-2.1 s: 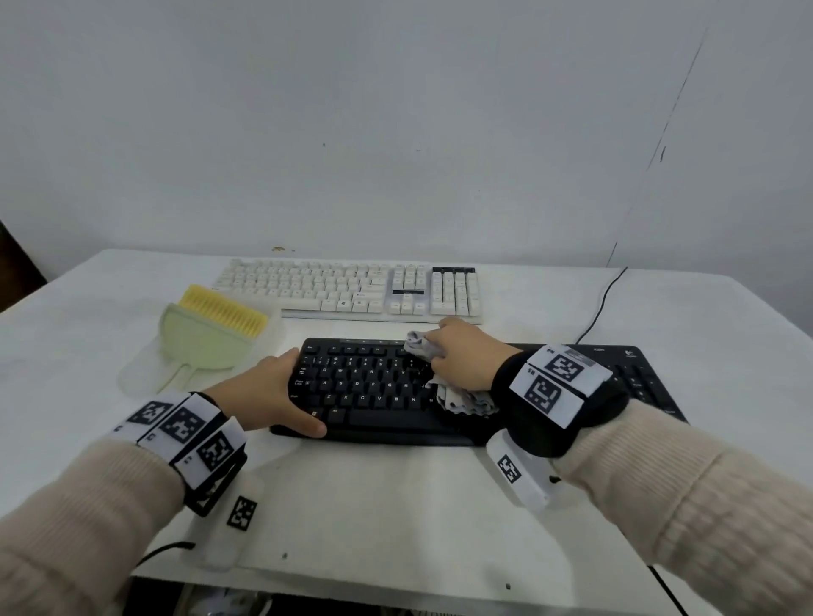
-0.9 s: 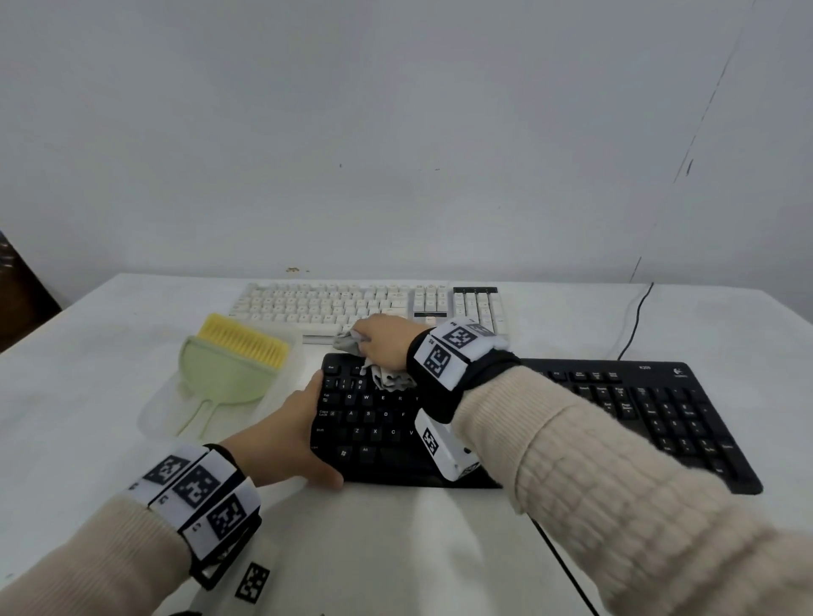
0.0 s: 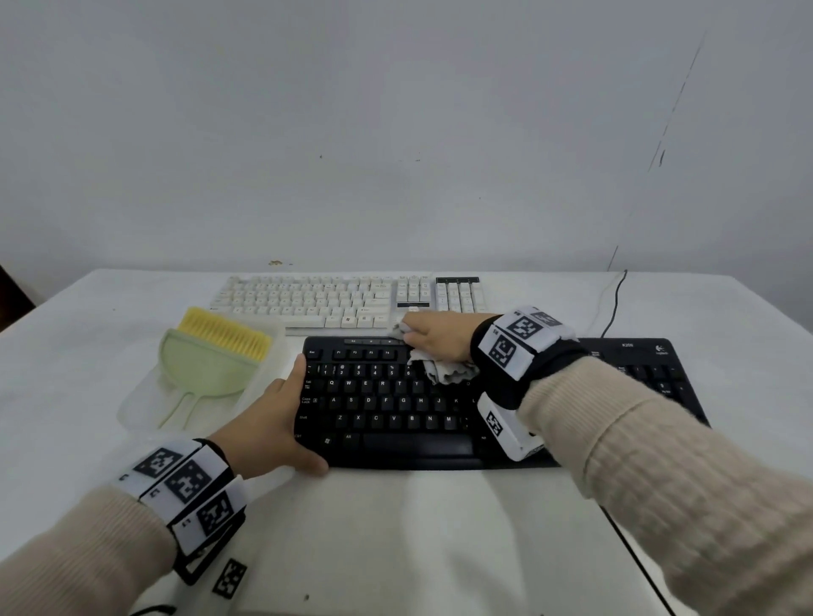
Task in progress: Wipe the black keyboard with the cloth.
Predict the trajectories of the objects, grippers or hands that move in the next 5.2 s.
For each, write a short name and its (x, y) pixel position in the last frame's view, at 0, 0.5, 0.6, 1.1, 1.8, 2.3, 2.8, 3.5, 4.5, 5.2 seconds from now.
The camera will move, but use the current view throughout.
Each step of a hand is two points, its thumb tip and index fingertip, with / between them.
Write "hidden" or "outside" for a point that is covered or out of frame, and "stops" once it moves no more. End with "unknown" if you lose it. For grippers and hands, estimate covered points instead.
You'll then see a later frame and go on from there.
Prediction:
grey cloth: (438, 365) (566, 366) (589, 368) (673, 341) (655, 372) (679, 380) (688, 381) (752, 432) (374, 365) (548, 370)
left hand: (332, 473)/(321, 347) (323, 471)/(317, 348) (322, 469)/(320, 348) (325, 470)/(315, 346) (327, 471)/(307, 347) (324, 467)/(307, 345) (329, 471)/(309, 348) (328, 470)/(331, 354) (327, 470)/(324, 372) (329, 470)/(328, 370)
right hand: (402, 332)/(416, 345) (522, 340)/(527, 352) (547, 340)/(544, 349) (655, 304)/(648, 309) (616, 329)/(607, 331) (649, 338)/(637, 352) (674, 343)/(652, 348) (709, 389)/(730, 414) (348, 331)/(351, 339) (508, 336)/(497, 336)

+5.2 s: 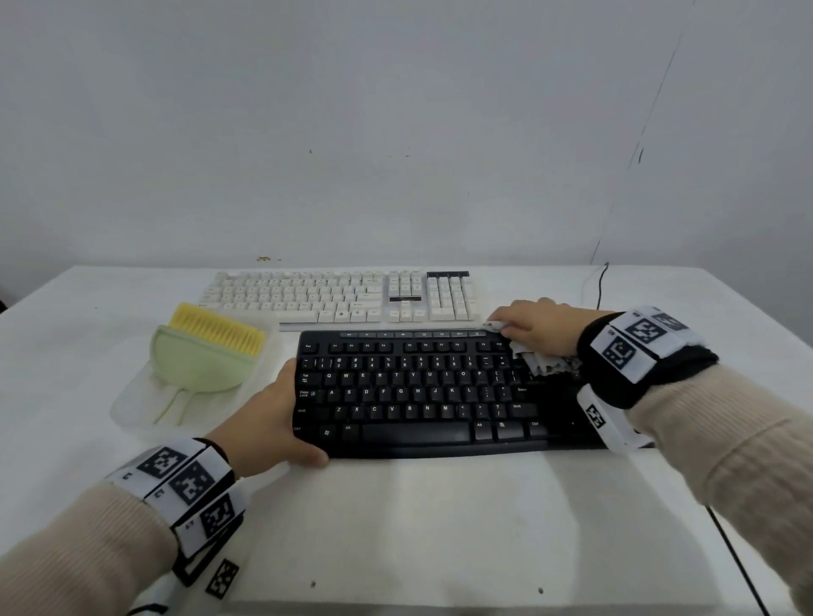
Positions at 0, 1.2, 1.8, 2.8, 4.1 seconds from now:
grey cloth: (539, 359) (662, 364) (695, 393) (725, 426) (369, 369)
left hand: (330, 461)/(325, 364) (328, 464)/(323, 362) (327, 464)/(322, 361) (324, 469)/(328, 390) (334, 453)/(323, 391)
right hand: (500, 327)/(489, 328) (634, 326)/(621, 330) (668, 358)/(678, 376) (672, 387)/(690, 413) (346, 339)/(342, 343)

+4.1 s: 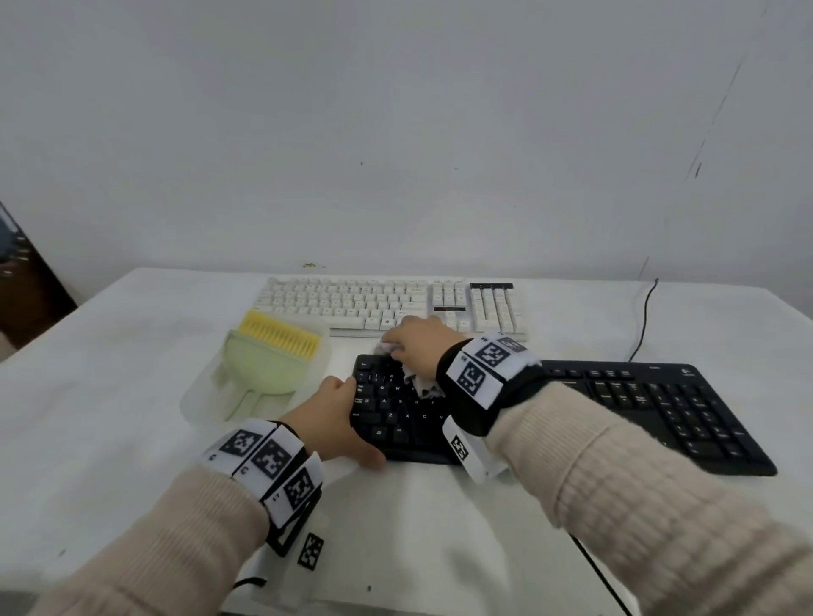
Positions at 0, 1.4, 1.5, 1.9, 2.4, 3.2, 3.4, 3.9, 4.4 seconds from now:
grey cloth: (417, 377) (546, 383) (561, 379) (433, 372) (474, 384) (454, 377) (390, 375) (512, 382) (588, 389)
right hand: (396, 347)/(390, 351) (531, 355)/(535, 368) (554, 356)/(559, 371) (412, 345)/(417, 353) (454, 359)/(462, 367) (427, 357)/(423, 360) (401, 373)/(381, 370) (502, 359)/(501, 367) (585, 356)/(577, 368)

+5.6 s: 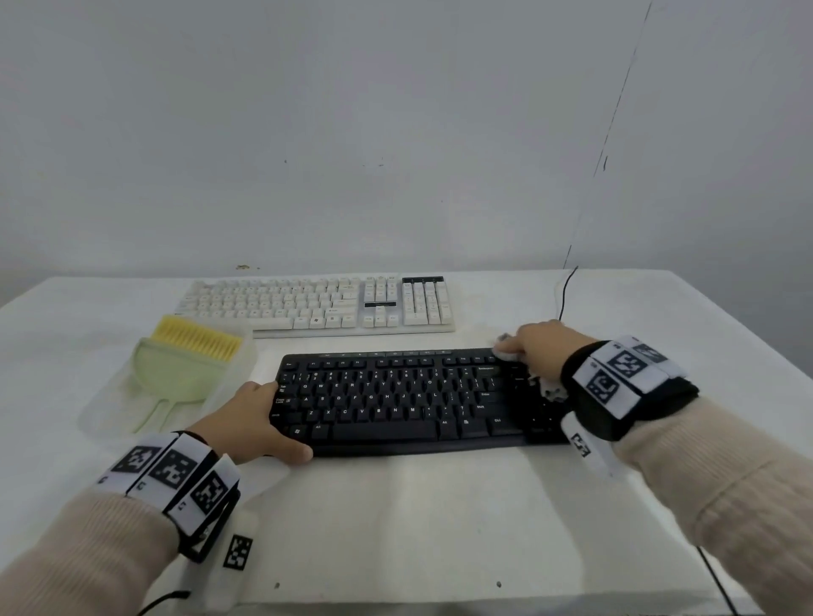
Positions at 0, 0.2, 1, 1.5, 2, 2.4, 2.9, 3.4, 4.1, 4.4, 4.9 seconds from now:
grey cloth: (533, 373) (606, 376) (557, 374) (545, 363) (292, 374) (322, 372) (396, 373) (320, 370) (391, 373) (371, 374) (323, 374)
right hand: (525, 345)/(511, 359) (573, 351)/(574, 357) (551, 344)/(540, 361) (496, 339)/(512, 354) (298, 365)/(296, 370) (340, 369)/(331, 376) (412, 365)/(406, 375) (309, 352)/(317, 362) (399, 363)/(397, 374) (340, 353)/(356, 359) (337, 369)/(334, 376)

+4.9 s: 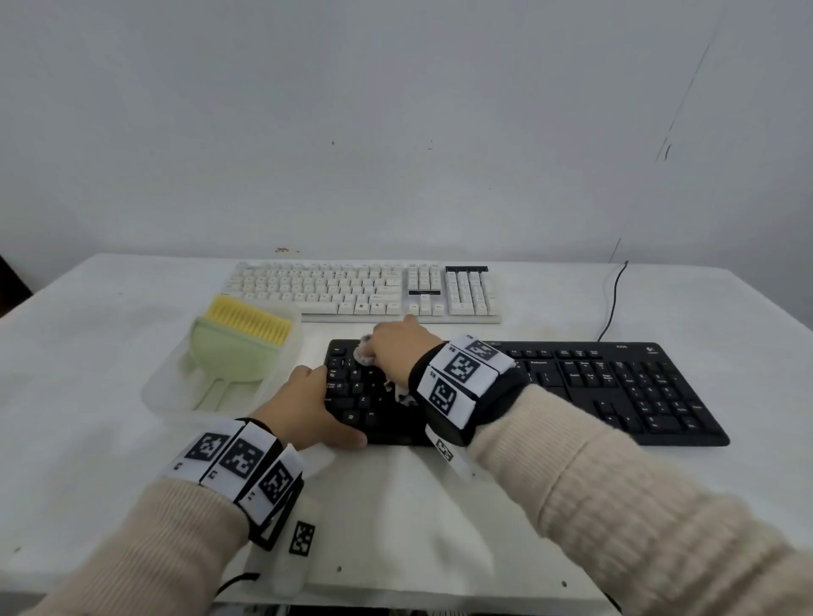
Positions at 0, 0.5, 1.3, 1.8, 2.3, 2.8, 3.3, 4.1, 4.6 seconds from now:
grey cloth: (373, 361) (497, 384) (514, 360) (523, 373) (578, 370) (517, 377) (620, 383) (691, 376) (677, 377)
right hand: (387, 356)/(385, 363) (483, 358)/(468, 367) (538, 366)/(509, 344) (515, 351)/(500, 358) (610, 364)/(577, 371) (517, 355)/(496, 358) (632, 361)/(611, 374) (670, 349)/(675, 368) (674, 354)/(663, 364)

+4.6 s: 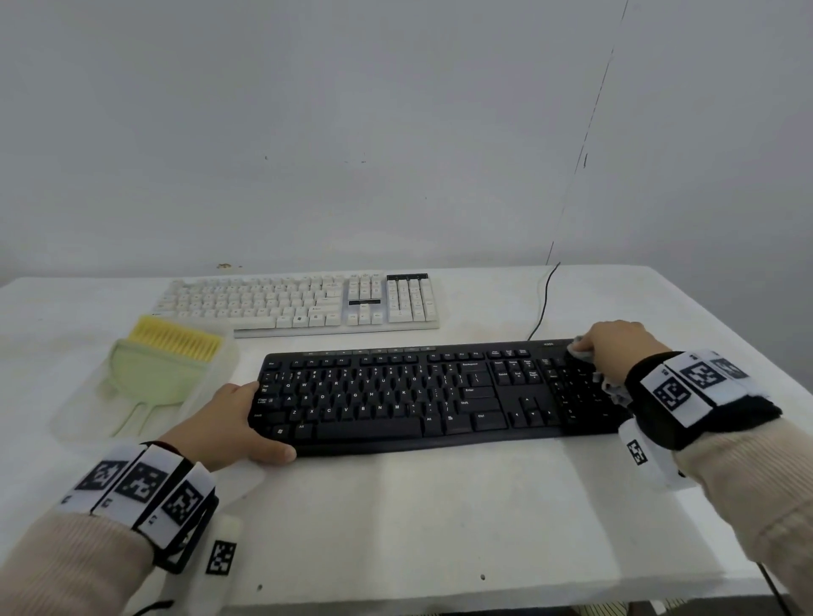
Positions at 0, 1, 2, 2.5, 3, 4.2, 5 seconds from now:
grey cloth: (598, 370) (388, 375) (335, 402) (329, 383) (267, 384) (447, 384) (413, 391)
right hand: (594, 348)/(587, 358) (375, 345)/(360, 363) (319, 365)/(323, 363) (346, 373)/(340, 384) (294, 369)/(283, 392) (458, 367)/(448, 373) (421, 374)/(416, 378)

